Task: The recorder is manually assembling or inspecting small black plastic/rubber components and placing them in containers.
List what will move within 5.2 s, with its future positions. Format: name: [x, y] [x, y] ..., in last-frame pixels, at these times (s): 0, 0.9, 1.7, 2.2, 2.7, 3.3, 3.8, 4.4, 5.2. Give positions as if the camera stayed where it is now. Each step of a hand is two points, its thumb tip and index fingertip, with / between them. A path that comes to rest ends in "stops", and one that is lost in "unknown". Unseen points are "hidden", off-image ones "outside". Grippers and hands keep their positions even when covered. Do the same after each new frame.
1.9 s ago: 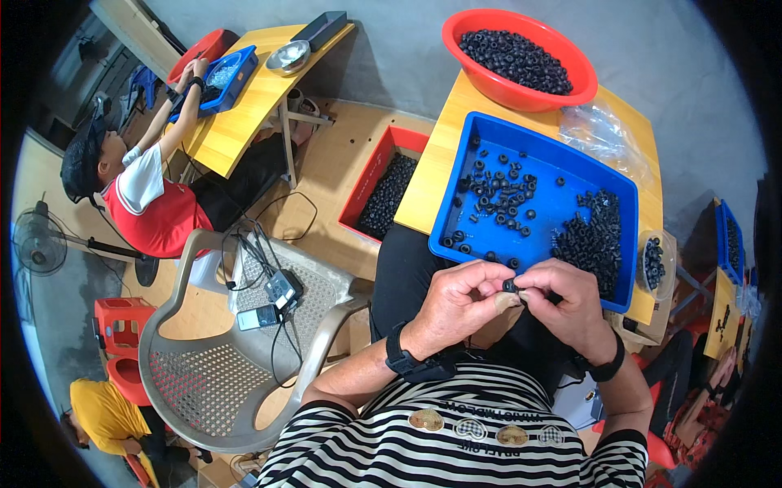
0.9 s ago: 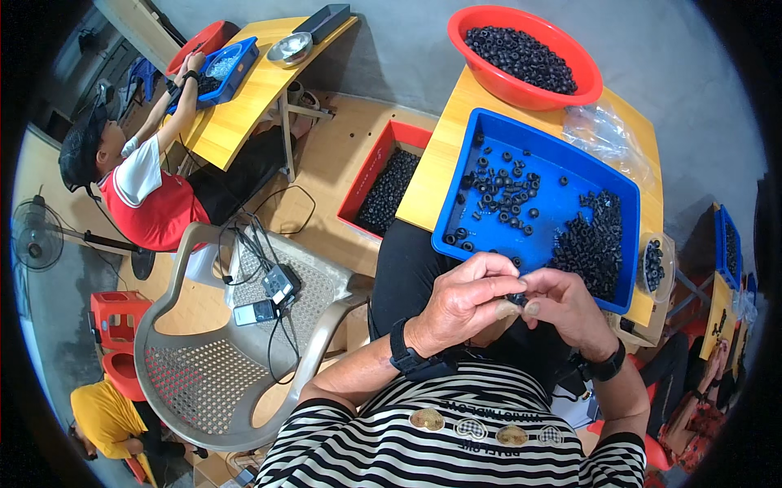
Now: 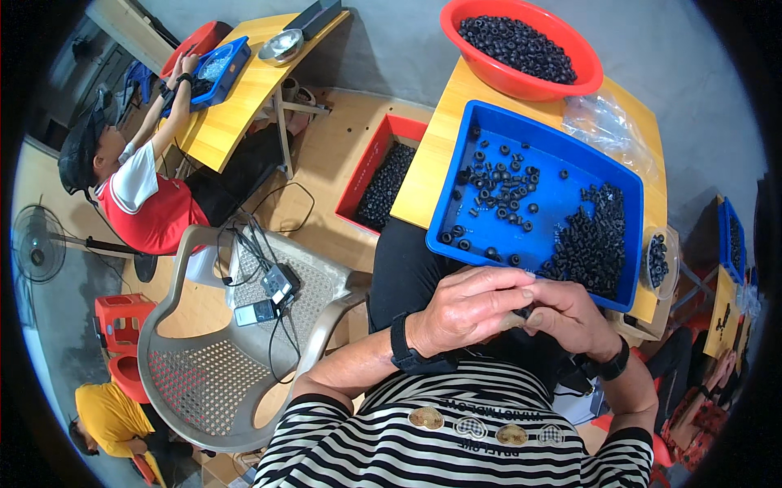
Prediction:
black round cap with insert: [524, 311] [522, 305] [513, 291] [526, 285] [523, 295] [641, 278] [660, 268] hidden hidden
left hand: [518, 317]/[529, 292] [521, 325]/[531, 287] [537, 304]/[532, 259] [521, 296]/[534, 270] [521, 305]/[529, 285] [511, 317]/[521, 292] [493, 313]/[500, 293] [505, 312]/[509, 295] [502, 313]/[507, 299]
right hand: [527, 319]/[511, 303] [527, 306]/[510, 305] [506, 304]/[502, 284] [541, 280]/[515, 274] [534, 292]/[526, 287] [647, 280]/[641, 273] [667, 274]/[663, 264] [671, 269]/[670, 260] [541, 237]/[538, 220]

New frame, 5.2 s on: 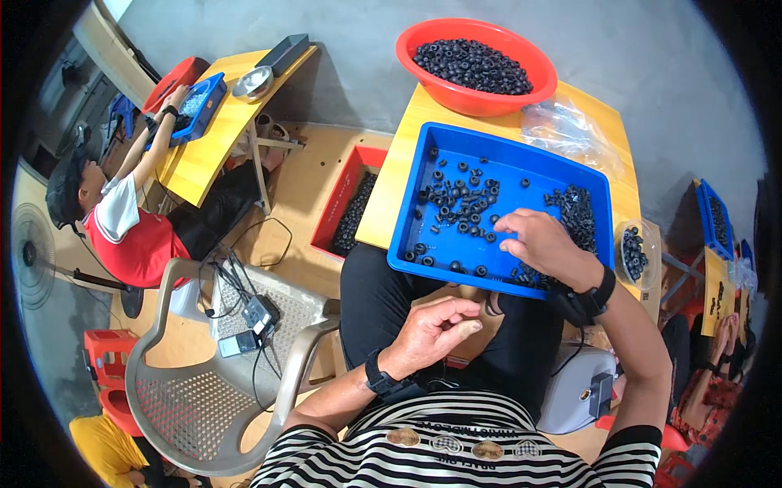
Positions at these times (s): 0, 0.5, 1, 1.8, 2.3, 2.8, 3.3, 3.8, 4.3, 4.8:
black round cap: [490, 237] [500, 250] [493, 313] [464, 308] [466, 310] [466, 314] [466, 309] [466, 303] [476, 304] [472, 306]
tiny metal spring: hidden hidden hidden hidden hidden [527, 238] [517, 256] [503, 278] [485, 305] hidden
left hand: [474, 325]/[478, 310] [475, 316]/[479, 297] [479, 314]/[493, 291] [466, 319]/[476, 296] [468, 322]/[476, 300] [469, 328]/[475, 305] unknown
right hand: [507, 246]/[503, 230] [501, 261]/[500, 241] [490, 323]/[487, 300] [533, 238]/[527, 232] [528, 248]/[526, 238] [530, 230]/[522, 226] [535, 238]/[532, 234] [525, 244]/[524, 243] [496, 308]/[492, 296] [491, 307]/[486, 298]

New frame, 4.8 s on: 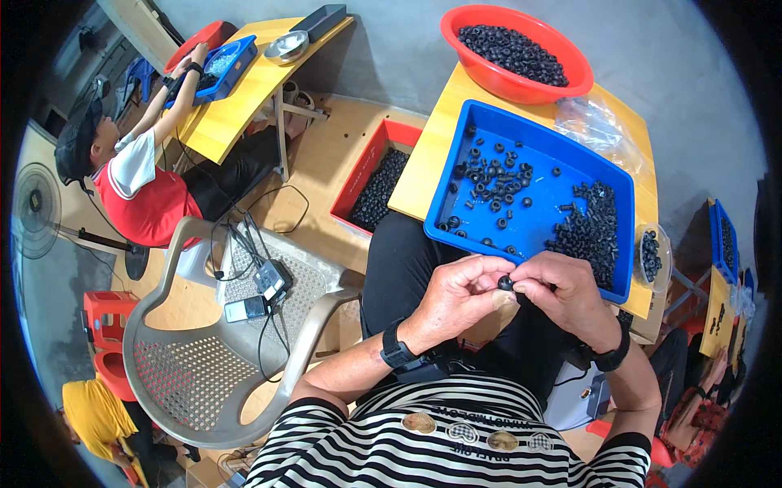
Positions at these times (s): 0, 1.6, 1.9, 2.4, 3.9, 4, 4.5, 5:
black round cap: [505, 283] [506, 285] [507, 283] [507, 275] hidden hidden [510, 291] [512, 223]
left hand: [512, 297]/[513, 271] [494, 279]/[514, 284] [490, 275]/[515, 281] [503, 283]/[511, 265] [503, 295]/[506, 277] [505, 299]/[507, 282] [512, 298]/[512, 279] [517, 239]/[520, 213]
right hand: [522, 286]/[519, 276] [506, 295]/[508, 273] [508, 295]/[511, 273] [515, 286]/[516, 270] [514, 294]/[502, 282] [515, 296]/[504, 285] [519, 276]/[518, 265] [555, 245]/[551, 230]

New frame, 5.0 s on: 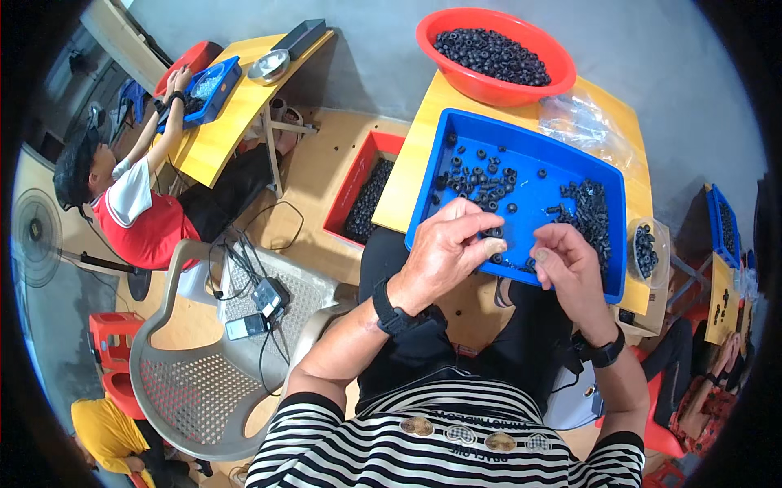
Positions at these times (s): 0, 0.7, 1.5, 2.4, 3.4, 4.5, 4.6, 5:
black round cap: [495, 233] [487, 249] [485, 284] [490, 290] [477, 289] [499, 295] stops
small black cylindrical insert: [494, 222] [494, 222] [494, 222] [494, 222] hidden [507, 299] stops
tiny metal spring: hidden [525, 248] [517, 249] [490, 295] [477, 289] hidden hidden hidden
left hand: [501, 248]/[502, 223] [483, 263]/[490, 236] [481, 298]/[489, 278] [487, 301]/[497, 283] [472, 297]/[482, 281] [495, 309]/[504, 283] stops
right hand: [541, 252]/[536, 236] [528, 255]/[529, 243] [519, 253]/[521, 245] [500, 300]/[496, 288] [510, 227]/[502, 219] [511, 307]/[511, 290] stops

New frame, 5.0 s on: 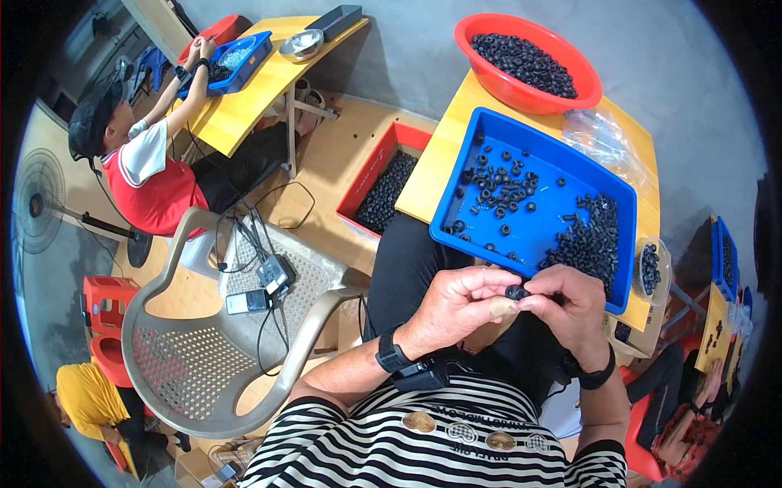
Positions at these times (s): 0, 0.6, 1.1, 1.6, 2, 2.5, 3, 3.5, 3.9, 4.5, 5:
black round cap: [513, 292] [511, 298] [507, 294] [507, 300] [505, 303] [509, 309] [512, 309] [511, 306] [515, 314] [508, 306] [507, 297]
small black cylindrical insert: [523, 293] [521, 299] hidden hidden hidden hidden hidden hidden hidden hidden [508, 308]
left hand: [508, 306]/[518, 280] [508, 311]/[517, 288] [504, 308]/[510, 282] [504, 313]/[511, 285] [500, 314]/[508, 291] [498, 313]/[511, 291] [505, 316]/[519, 294] [509, 317]/[521, 291] [510, 324]/[521, 300] [505, 319]/[518, 293] [495, 301]/[507, 301]
right hand: [523, 300]/[530, 290] [519, 307]/[524, 291] [518, 303]/[522, 292] [517, 308]/[518, 296] [517, 303]/[507, 297] [515, 312]/[496, 307] [516, 310]/[503, 314] [515, 309]/[498, 306] [520, 314]/[504, 319] [515, 313]/[498, 303] [513, 314]/[506, 287]

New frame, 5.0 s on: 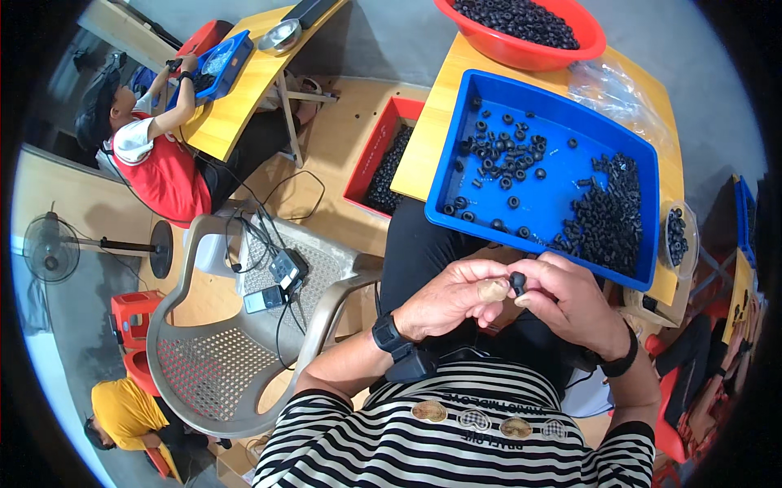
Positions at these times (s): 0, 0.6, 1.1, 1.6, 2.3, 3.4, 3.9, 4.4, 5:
black round cap: [517, 281] [511, 287] [508, 274] [505, 271] [501, 267] [510, 277] stops
small black cylindrical insert: [519, 292] [517, 287] [514, 282] [523, 280] [517, 276] stops
left hand: [504, 285]/[518, 284] [499, 274]/[529, 292] [494, 270]/[505, 289] [492, 266]/[506, 281] [486, 264]/[502, 279] [507, 292]/[507, 267] [506, 291]/[503, 267] [505, 292]/[505, 268] [507, 290]/[508, 263]
right hand: [524, 299]/[515, 269] [514, 309]/[506, 277] [519, 286]/[523, 274] [526, 287]/[528, 275] [518, 285]/[522, 273] [515, 284]/[520, 269] [526, 284]/[528, 271] stops

